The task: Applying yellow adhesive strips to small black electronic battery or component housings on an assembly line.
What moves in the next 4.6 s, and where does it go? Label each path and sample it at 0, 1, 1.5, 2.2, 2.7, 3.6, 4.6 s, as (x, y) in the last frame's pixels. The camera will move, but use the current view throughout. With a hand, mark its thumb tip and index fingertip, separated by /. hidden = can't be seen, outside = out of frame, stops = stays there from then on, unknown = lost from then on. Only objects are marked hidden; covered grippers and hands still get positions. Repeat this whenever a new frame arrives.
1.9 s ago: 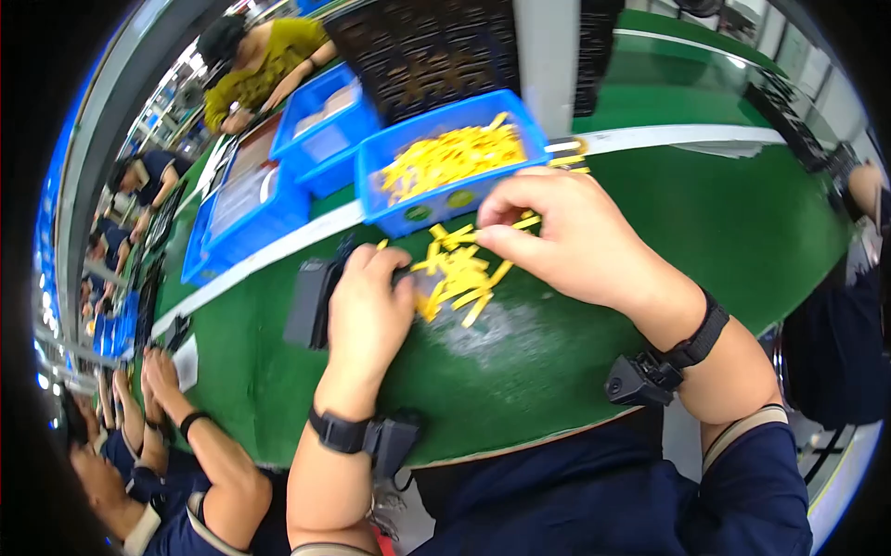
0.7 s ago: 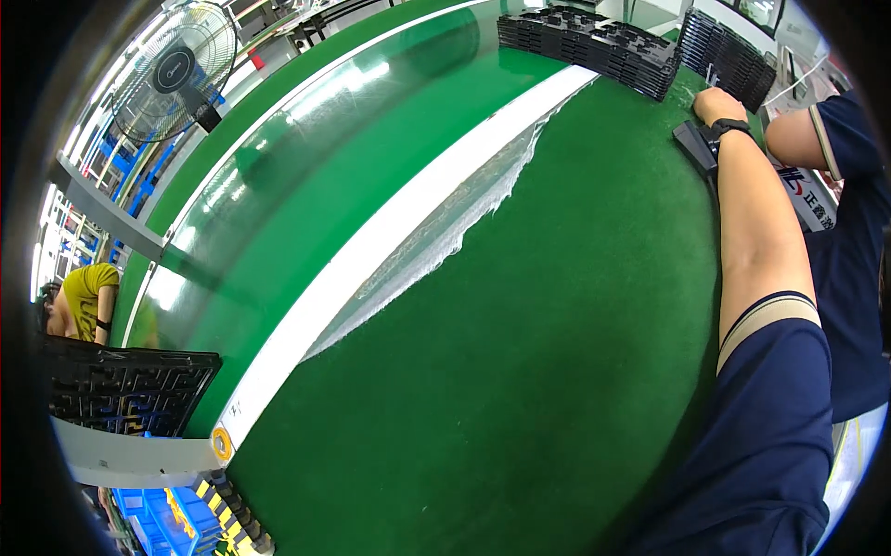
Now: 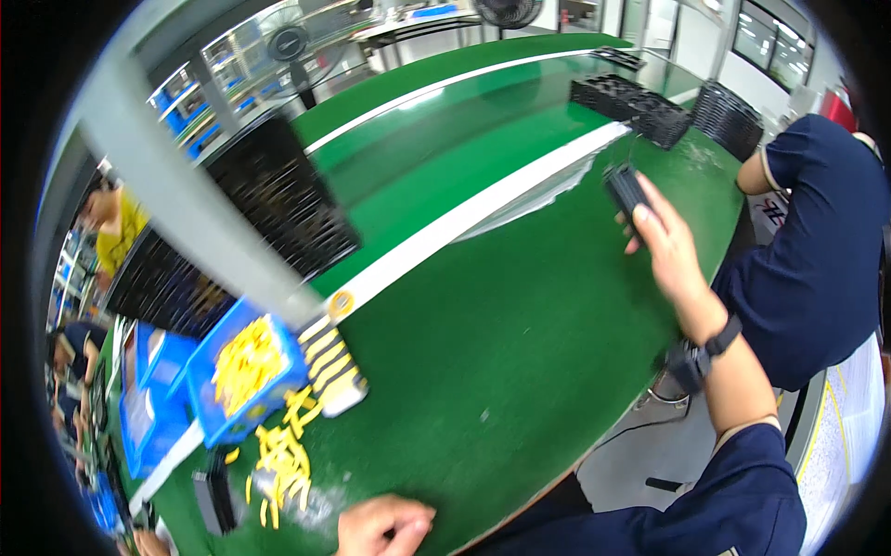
stack of black batteries with flex cables: (629, 197) (263, 493) (246, 488) (237, 484) (239, 482) (248, 478) (251, 480)
left hand: (419, 523)/(421, 525) (276, 516)/(282, 478) (261, 510)/(266, 484) (251, 500)/(263, 484) (261, 495)/(263, 483) (265, 492)/(266, 480) (269, 495)/(274, 480)
right hand: (636, 210)/(632, 175) (253, 518)/(222, 442) (264, 504)/(226, 438) (247, 416)/(244, 407) (251, 411)/(239, 388) (262, 409)/(260, 401) (251, 419)/(252, 411)

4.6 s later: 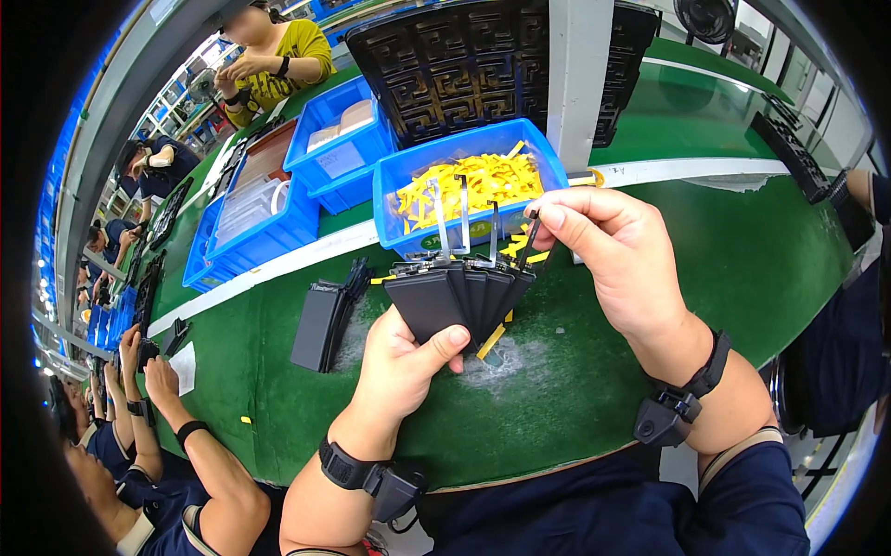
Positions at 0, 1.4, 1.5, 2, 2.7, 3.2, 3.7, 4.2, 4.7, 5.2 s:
stack of black batteries with flex cables: (455, 299) (473, 306) (474, 307) (479, 313) (485, 316) (492, 319) (494, 320) (495, 326) (480, 379) (499, 387)
yellow and black adhesive strip sheet: hidden hidden hidden hidden hidden hidden hidden hidden (582, 218) (584, 169)
left hand: (467, 325)/(461, 315) (483, 334)/(474, 318) (483, 334)/(473, 317) (489, 342)/(477, 322) (494, 349)/(482, 325) (496, 353)/(480, 323) (499, 355)/(483, 326) (503, 358)/(489, 331) (479, 399)/(454, 353) (491, 413)/(483, 335)
right hand: (547, 210)/(530, 210) (537, 222)/(520, 219) (537, 222)/(521, 219) (539, 220)/(531, 211) (542, 216)/(527, 218) (540, 222)/(534, 211) (534, 233)/(522, 225) (536, 230)/(528, 231) (576, 194)/(585, 184) (584, 175)/(596, 178)

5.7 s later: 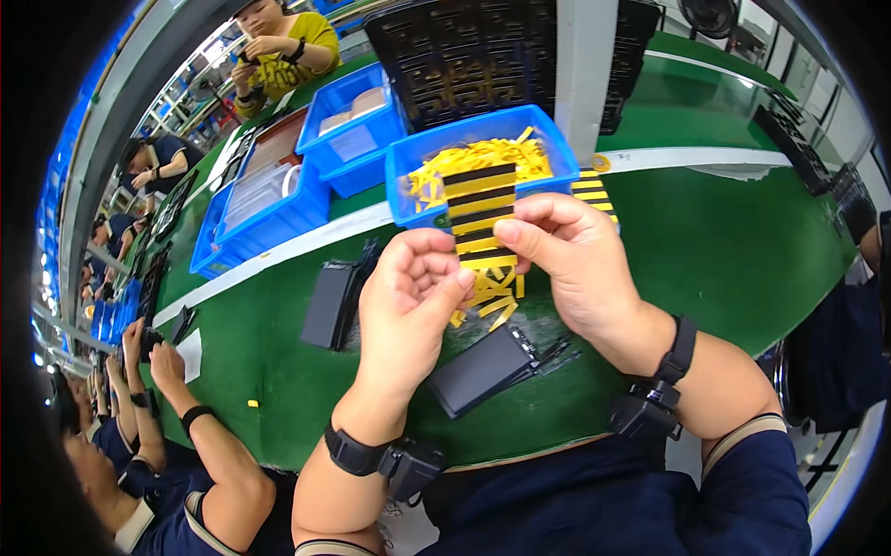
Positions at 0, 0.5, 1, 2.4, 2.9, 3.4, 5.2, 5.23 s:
yellow and black adhesive strip sheet: (483, 215) (539, 205) (538, 262) (529, 261) (545, 296) (511, 249) (525, 253) (523, 256)
flat black battery: (482, 368) (482, 368) (479, 328) (473, 314) (467, 310) (467, 310) (325, 305) (325, 305)
flat black battery: hidden hidden (482, 375) (482, 375) (482, 375) (482, 375) (484, 351) (478, 339)
left hand: (469, 278)/(450, 245) (473, 321)/(455, 283) (490, 300)/(482, 281) (478, 291)/(475, 264) (479, 288)/(466, 246) (478, 283)/(463, 252) (507, 349)/(487, 318) (503, 336)/(484, 311)
right hand: (500, 230)/(498, 217) (510, 238)/(503, 222) (503, 275)/(503, 253) (522, 265)/(517, 255) (518, 271)/(509, 259) (513, 261)/(518, 248) (503, 268)/(498, 251) (503, 270)/(498, 253)

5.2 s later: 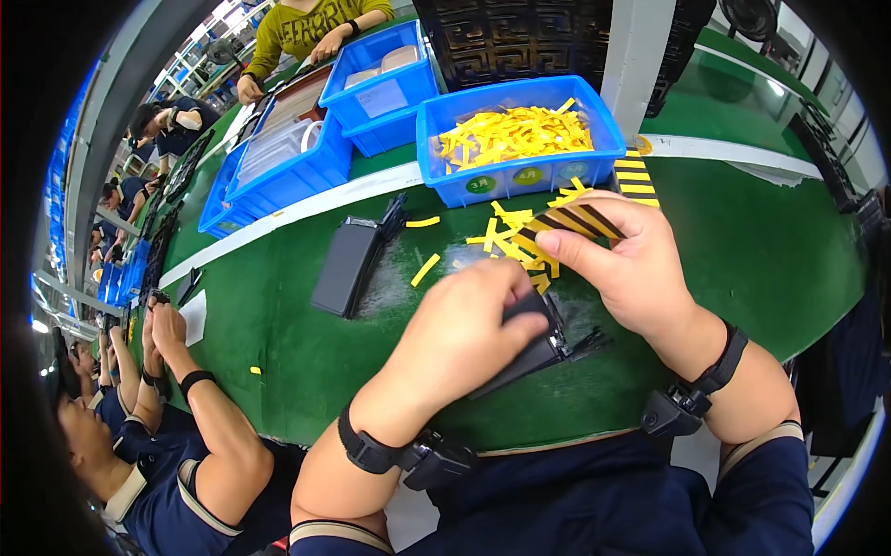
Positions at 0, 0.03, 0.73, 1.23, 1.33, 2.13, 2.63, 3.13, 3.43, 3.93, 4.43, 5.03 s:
yellow and black adhesive strip sheet: (568, 228) (566, 231) (563, 238) (558, 242) (557, 251) (554, 286) (566, 209) (570, 214) (545, 230) (580, 199) (554, 240) (551, 242)
flat black battery: (515, 331) (510, 317) (514, 306) (505, 295) (506, 295) (502, 287) (503, 287) (369, 249) (341, 265) stops
flat black battery: hidden hidden (510, 360) (510, 360) (510, 360) (510, 360) (510, 360) (510, 360) (510, 360) (510, 360) (512, 307) (512, 307)
left hand: (536, 330)/(517, 294) (533, 316)/(514, 287) (525, 276)/(525, 256) (510, 259)/(505, 234) (512, 262)/(509, 238) (525, 273)/(514, 216) (514, 255)/(505, 225) (357, 214)/(357, 193) (461, 239)/(463, 207) (477, 273)/(461, 247) (524, 278)/(518, 260) (527, 278)/(523, 258)
right hand: (543, 241)/(538, 223) (544, 243)/(538, 225) (544, 251)/(545, 230) (553, 252)/(552, 225) (561, 236)/(562, 220) (544, 263)/(546, 257) (556, 233)/(559, 215) (560, 235)/(564, 227) (535, 253)/(528, 237) (562, 208)/(550, 191) (543, 252)/(537, 234) (543, 261)/(545, 238)

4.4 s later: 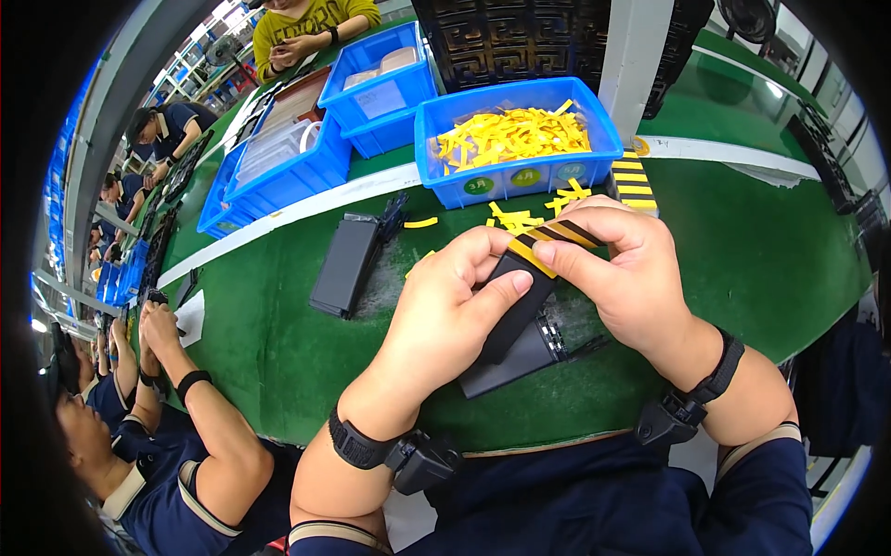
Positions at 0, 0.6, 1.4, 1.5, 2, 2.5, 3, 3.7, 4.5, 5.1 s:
yellow and black adhesive strip sheet: (554, 239) (551, 241) (551, 238) (553, 272) (557, 229) (559, 210) (553, 247) (534, 237) (535, 244) (543, 242)
flat black battery: (512, 306) (513, 306) (502, 293) (495, 285) (504, 285) (502, 285) (464, 227) (334, 265) stops
flat black battery: (512, 359) (512, 359) (512, 359) (512, 359) (512, 359) (512, 359) (512, 359) (512, 359) (513, 305) (516, 304)
left hand: (525, 277)/(518, 259) (527, 277)/(523, 258) (509, 261)/(508, 236) (508, 253)/(507, 222) (514, 265)/(506, 215) (507, 253)/(504, 217) (465, 232)/(459, 204) (500, 252)/(500, 230) (513, 281)/(501, 266) (520, 277)/(524, 253)
right hand: (544, 251)/(538, 234) (544, 260)/(545, 237) (574, 241)/(570, 236) (547, 267)/(541, 260) (557, 243)/(564, 231) (562, 230)/(570, 208) (549, 258)/(561, 251) (536, 249)/(534, 232) (547, 242)/(544, 227) (549, 248)/(550, 230)

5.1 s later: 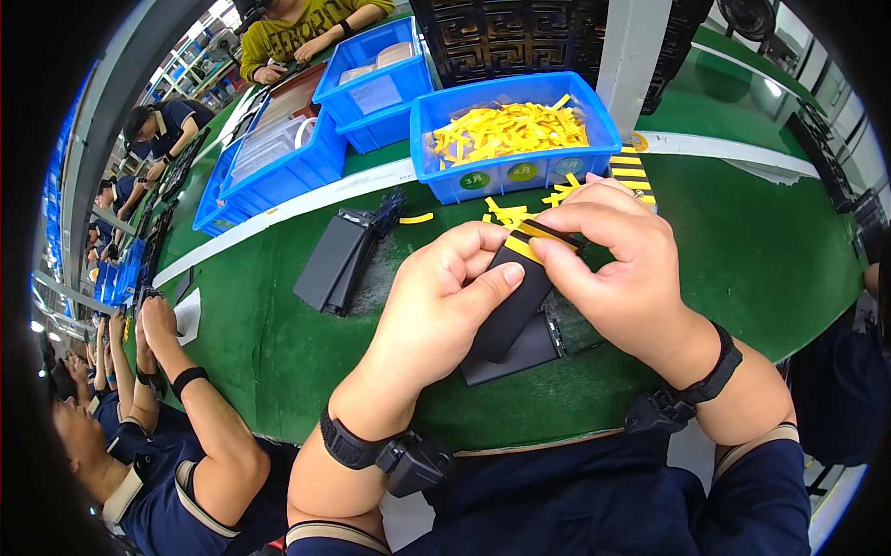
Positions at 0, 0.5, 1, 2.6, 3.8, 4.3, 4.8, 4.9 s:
yellow and black adhesive strip sheet: (540, 238) (523, 223) (515, 236) (531, 208) (517, 241) (531, 223) (533, 247) (531, 253)
flat black battery: (512, 300) (497, 289) (494, 280) (499, 283) (327, 261) stops
flat black battery: (514, 352) (514, 352) (514, 352) (514, 352) (514, 352) (522, 340) (510, 298) (510, 300)
left hand: (517, 273)/(520, 248) (495, 251)/(494, 226) (497, 248)/(497, 210) (498, 247)/(497, 212) (494, 253)/(497, 220) (525, 342)/(519, 295) (525, 281)/(518, 252) (528, 281)/(520, 252)
right hand: (547, 244)/(547, 226) (557, 234)/(558, 215) (551, 247)/(553, 243) (560, 224)/(565, 210) (535, 253)/(525, 235) (550, 223)/(549, 208) (542, 245)/(540, 234) (541, 247)/(540, 236)

